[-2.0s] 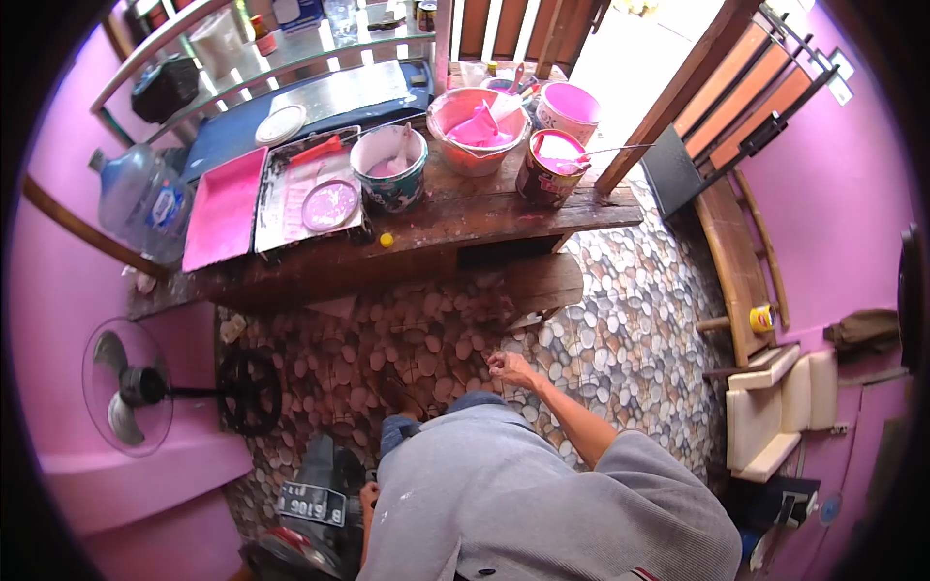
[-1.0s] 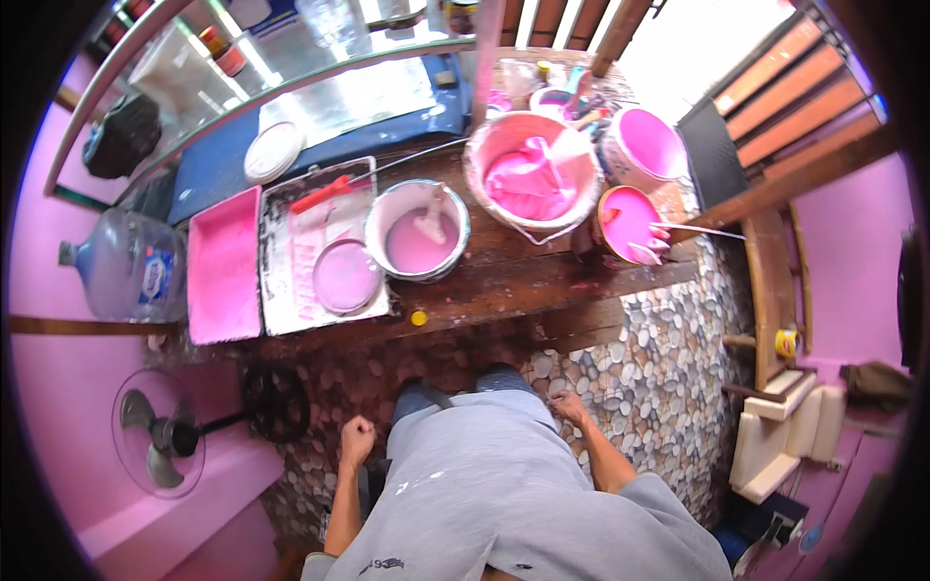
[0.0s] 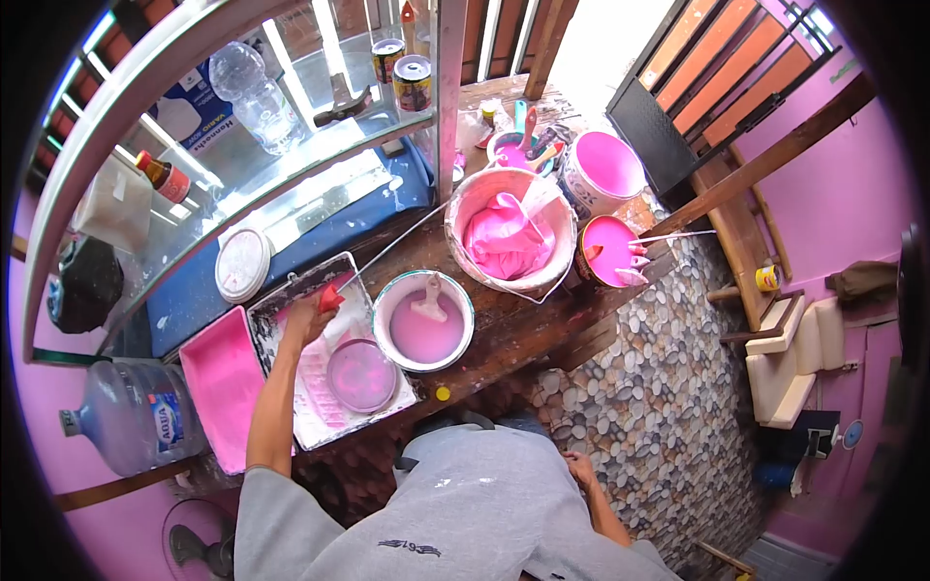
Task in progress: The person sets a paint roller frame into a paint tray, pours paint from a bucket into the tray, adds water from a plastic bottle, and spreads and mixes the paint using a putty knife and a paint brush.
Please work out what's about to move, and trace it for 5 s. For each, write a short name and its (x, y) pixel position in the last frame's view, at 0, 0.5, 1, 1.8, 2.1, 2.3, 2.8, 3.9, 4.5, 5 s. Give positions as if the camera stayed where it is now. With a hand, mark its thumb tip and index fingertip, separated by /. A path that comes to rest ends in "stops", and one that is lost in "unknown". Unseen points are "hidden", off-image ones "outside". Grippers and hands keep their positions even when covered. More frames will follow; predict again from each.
long paint roller with red handle and pink sleeve: (389, 247) (396, 240) (435, 242) (503, 281) (517, 286) (530, 292) (545, 295) (566, 280) (611, 292) (639, 310)
left hand: (336, 311)/(328, 301) (349, 321)/(337, 308) (388, 353)/(374, 347) (488, 405)/(481, 381) (516, 415)/(504, 386) (534, 424)/(516, 389) (487, 432)/(479, 413) (446, 452)/(436, 441) (406, 453)/(395, 455) (401, 461)/(393, 464)
right hand: (562, 459)/(563, 453) (559, 429)/(562, 420) (534, 395)/(531, 381) (475, 382)/(483, 357) (501, 385)/(502, 361) (512, 379)/(521, 359) (547, 377)/(546, 383) (582, 371)/(593, 365) (610, 389)/(604, 394) (633, 388)/(627, 395)

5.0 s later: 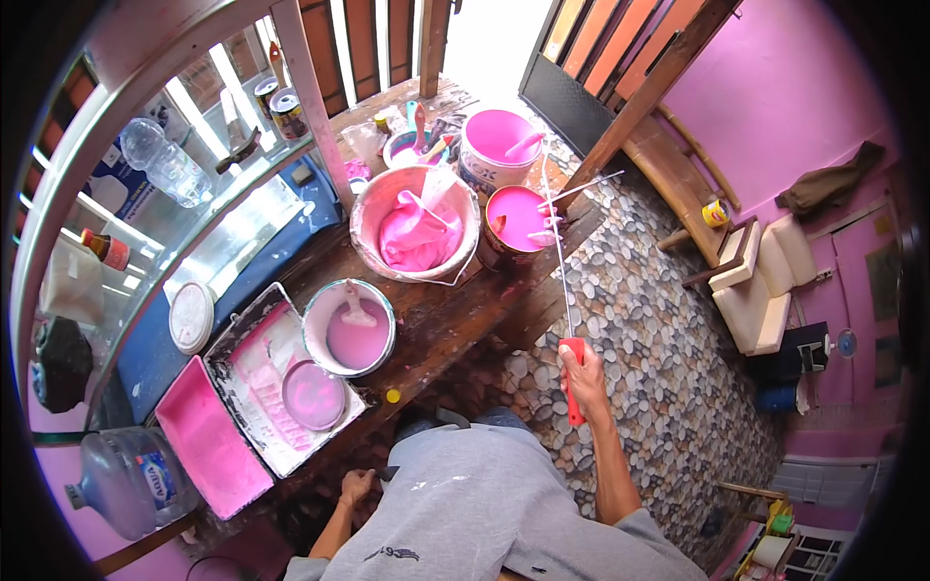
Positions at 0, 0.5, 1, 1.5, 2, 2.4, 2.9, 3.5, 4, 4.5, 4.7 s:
long paint roller with red handle and pink sleeve: (562, 269) (569, 265) (593, 253) (560, 272) (573, 272) (602, 254) (561, 278) (581, 274) (588, 260) (572, 279) (576, 278)
right hand: (564, 345)/(562, 354) (571, 352)/(573, 359) (582, 347)/(585, 355) (562, 352)/(563, 360) (577, 358)/(578, 365) (597, 350)/(597, 358) (570, 360)/(569, 368) (591, 360)/(591, 367) (590, 354)/(588, 361) (581, 361)/(583, 369) (587, 363)/(588, 371)

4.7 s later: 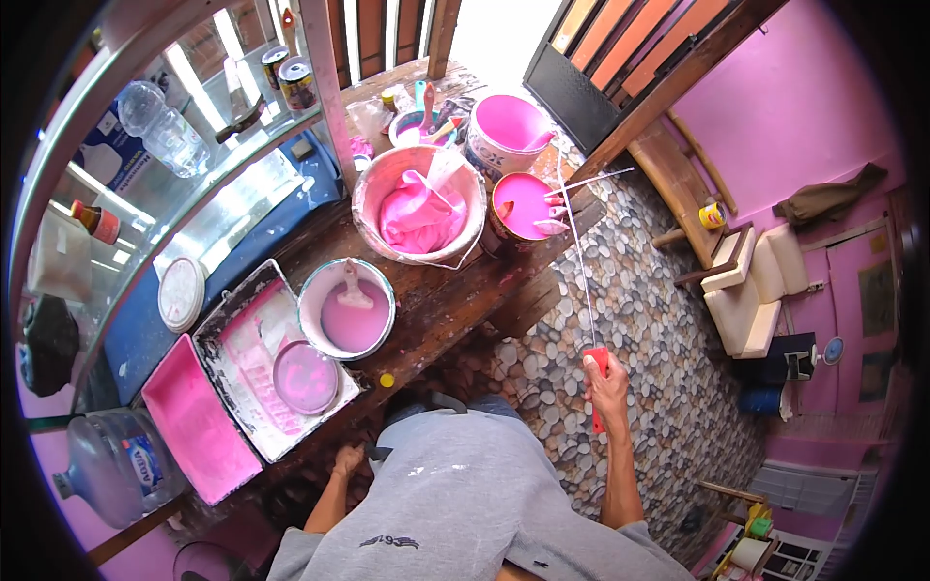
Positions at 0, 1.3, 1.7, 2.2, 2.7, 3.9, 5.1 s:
long paint roller with red handle and pink sleeve: (583, 270) (582, 269) (591, 196) (407, 295) (284, 440) (273, 548) (261, 563)
left hand: (364, 442)/(359, 450) (367, 445)/(361, 453) (362, 459)/(360, 464) (339, 510)/(342, 511) (200, 506)/(202, 501) (197, 489)/(212, 481) (195, 490)/(209, 481)
right hand: (589, 355)/(589, 364) (587, 358)/(589, 363) (577, 354)/(581, 352) (509, 423)/(504, 397) (390, 522)/(370, 493) outside outside

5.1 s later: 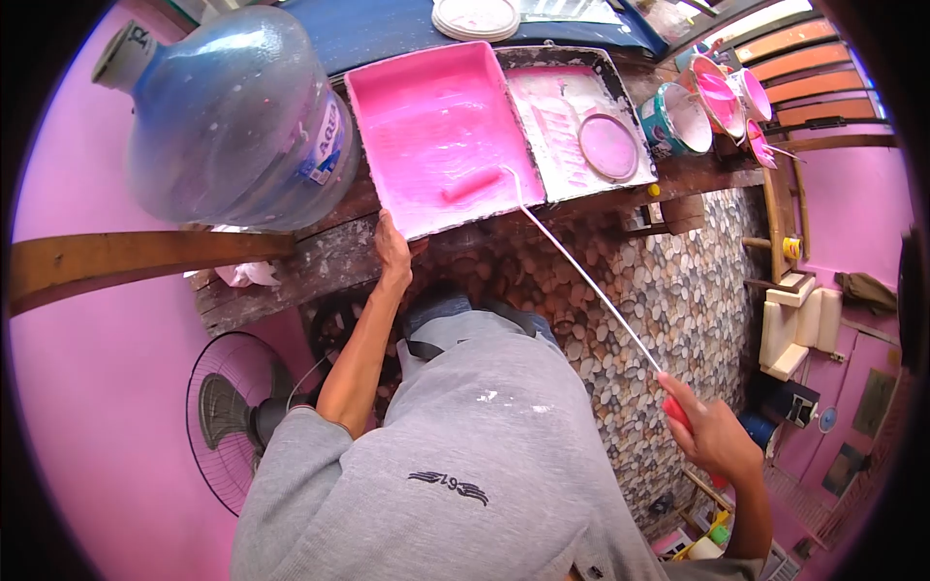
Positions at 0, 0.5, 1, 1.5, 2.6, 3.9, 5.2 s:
long paint roller with red handle and pink sleeve: (599, 293) (596, 311) (558, 308) (564, 328) (585, 208) (625, 244) (445, 303)
left hand: (382, 209)/(398, 210) (383, 212)/(401, 212) (383, 213)/(400, 213) (382, 214)/(399, 215) (649, 339)/(647, 323) (647, 313)/(639, 296) (474, 381)/(464, 380)
right hand: (674, 427)/(669, 378) (671, 447)/(675, 391) (635, 446)/(637, 398) (638, 452)/(637, 405) (655, 373)/(668, 328) (711, 299)/(697, 262) (650, 309)/(646, 286)

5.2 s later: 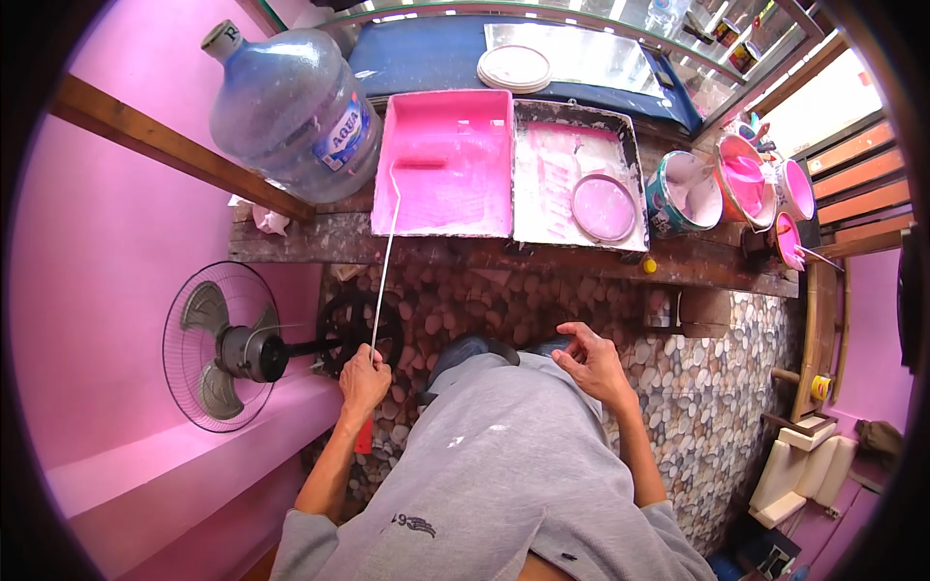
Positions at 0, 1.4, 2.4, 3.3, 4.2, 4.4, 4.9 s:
long paint roller with red handle and pink sleeve: (382, 288) (379, 298) (393, 289) (384, 294) (385, 297) (395, 284) (395, 248)
paint-stained putty knife with dark handle: hidden (773, 152) (773, 152) (776, 134) (799, 173) (805, 184) (608, 141)
left hand: (380, 364)/(373, 359) (415, 361)/(405, 354) (441, 349)/(431, 343) (437, 378)/(427, 375) (410, 389)/(403, 393) (415, 354)/(408, 362) (392, 274)/(401, 281)
right hand: (557, 354)/(562, 330) (806, 273)/(806, 278) (805, 201)/(803, 202) (779, 133)/(781, 135) (808, 174)/(805, 174) (822, 205)/(816, 201) (672, 155)/(662, 151)

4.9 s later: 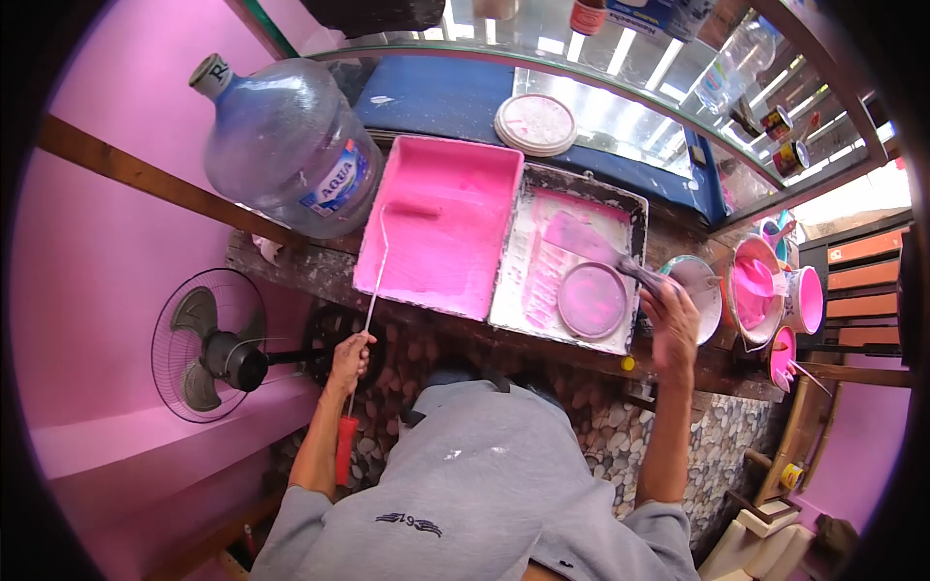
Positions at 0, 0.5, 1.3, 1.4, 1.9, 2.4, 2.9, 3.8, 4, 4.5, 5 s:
long paint roller with red handle and pink sleeve: (371, 309) (355, 316) (353, 319) stops
paint-stained putty knife with dark handle: (604, 253) (464, 173) (437, 173) (435, 181) (469, 165) (445, 171) (425, 159) (390, 174) (422, 161) (456, 167) (470, 174)
left hand: (364, 335)/(372, 342) (348, 338)/(355, 346) stops
right hand: (670, 287)/(662, 276) (473, 176)/(477, 169) (451, 176)/(453, 169) (451, 182)/(453, 174) (471, 166)/(478, 160) (452, 165)/(458, 160) (434, 164)/(435, 155) (406, 175)/(402, 166) (433, 166)/(431, 154) (470, 169)/(473, 159) (477, 168)/(484, 163)

